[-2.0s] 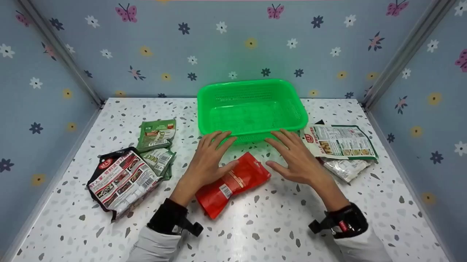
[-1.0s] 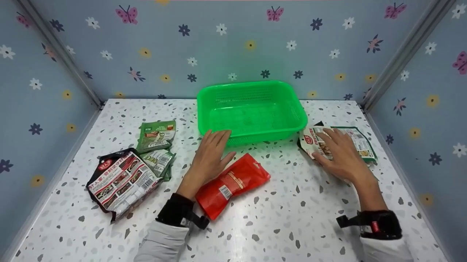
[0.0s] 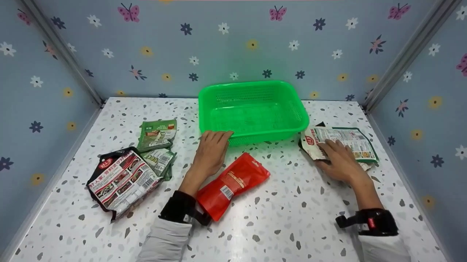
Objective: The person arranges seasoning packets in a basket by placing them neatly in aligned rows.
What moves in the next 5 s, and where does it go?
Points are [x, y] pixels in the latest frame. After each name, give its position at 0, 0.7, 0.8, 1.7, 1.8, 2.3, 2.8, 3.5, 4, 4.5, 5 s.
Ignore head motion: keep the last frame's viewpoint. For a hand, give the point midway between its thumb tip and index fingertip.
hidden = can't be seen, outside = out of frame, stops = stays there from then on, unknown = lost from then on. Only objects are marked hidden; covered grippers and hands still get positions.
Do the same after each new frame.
white and green mushroom soup seasoning packet: [340, 143] [340, 143] [340, 144] [347, 136] [346, 132] [347, 120] [353, 118] [342, 101] [323, 89] [315, 89] [307, 96]
right hand: [311, 149] [314, 146] [316, 146] [337, 137] [341, 136] [353, 127] [366, 114] [355, 99] [336, 89] [324, 88] [312, 92]

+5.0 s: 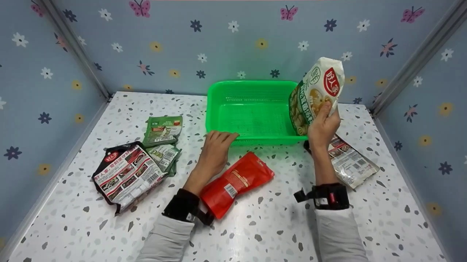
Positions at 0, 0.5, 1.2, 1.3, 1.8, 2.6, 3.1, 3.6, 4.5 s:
white and green mushroom soup seasoning packet: [315, 97] [311, 103] [309, 105] stops
right hand: [321, 94] [314, 101] [312, 101] [308, 102] [301, 113] [306, 101] [310, 98] [314, 102] [312, 119]

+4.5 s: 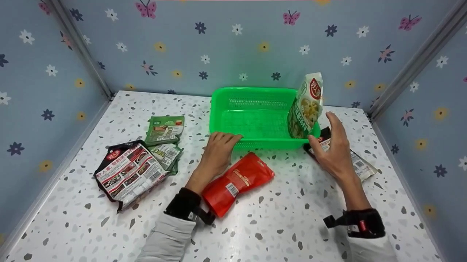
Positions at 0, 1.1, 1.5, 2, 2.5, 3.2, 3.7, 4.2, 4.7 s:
dark purple pickled fish seasoning packet: [353, 162] [353, 162] [337, 159] [336, 158] [335, 162] [332, 166] [332, 165] [333, 162] [337, 158]
right hand: [313, 121] [326, 136] [330, 141] [332, 145] [338, 147] [340, 152] [341, 151] [342, 146] [348, 140]

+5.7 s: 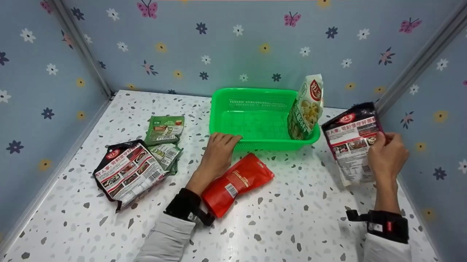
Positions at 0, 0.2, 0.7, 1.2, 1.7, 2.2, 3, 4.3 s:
dark purple pickled fish seasoning packet: [355, 143] [362, 135] [361, 129] [346, 125] [319, 120] [296, 122] [286, 127] [279, 130]
left hand: [232, 137] [232, 137] [232, 137] [232, 137] [235, 136] [246, 128] [269, 145] [269, 147]
right hand: [376, 130] [384, 126] [387, 121] [369, 115] [342, 109] [320, 111] [308, 114] [299, 117]

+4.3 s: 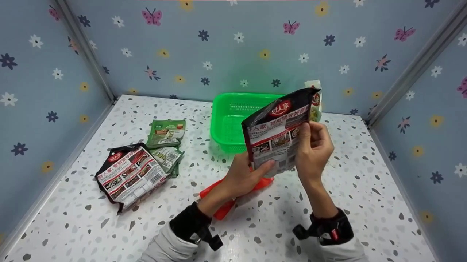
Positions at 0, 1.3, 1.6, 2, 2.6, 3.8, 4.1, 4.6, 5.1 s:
dark purple pickled fish seasoning packet: [279, 133] [276, 130] [275, 128] [273, 127] [270, 128] [272, 135] [272, 135] [273, 133] [282, 130]
left hand: [269, 150] [263, 144] [261, 143] [254, 137] [245, 133] [254, 139] [253, 139] [254, 139] [259, 144]
right hand: [298, 121] [294, 115] [292, 117] [290, 122] [270, 135] [277, 134] [278, 134] [280, 132] [293, 126]

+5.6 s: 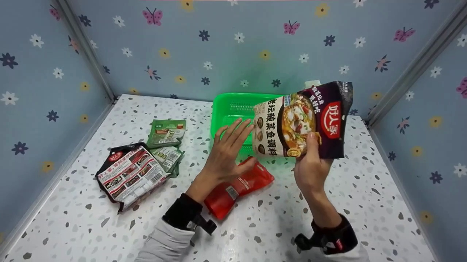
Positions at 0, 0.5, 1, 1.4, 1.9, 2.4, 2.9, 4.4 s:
dark purple pickled fish seasoning packet: [300, 123] [305, 122] [303, 123] [308, 119] [315, 114] [310, 108] [300, 107] [291, 113]
left hand: [250, 138] [239, 142] [233, 140] [229, 142] [235, 145] stops
right hand: [313, 121] [318, 120] [319, 120] [322, 117] [328, 112] [322, 106] [306, 104] [290, 117]

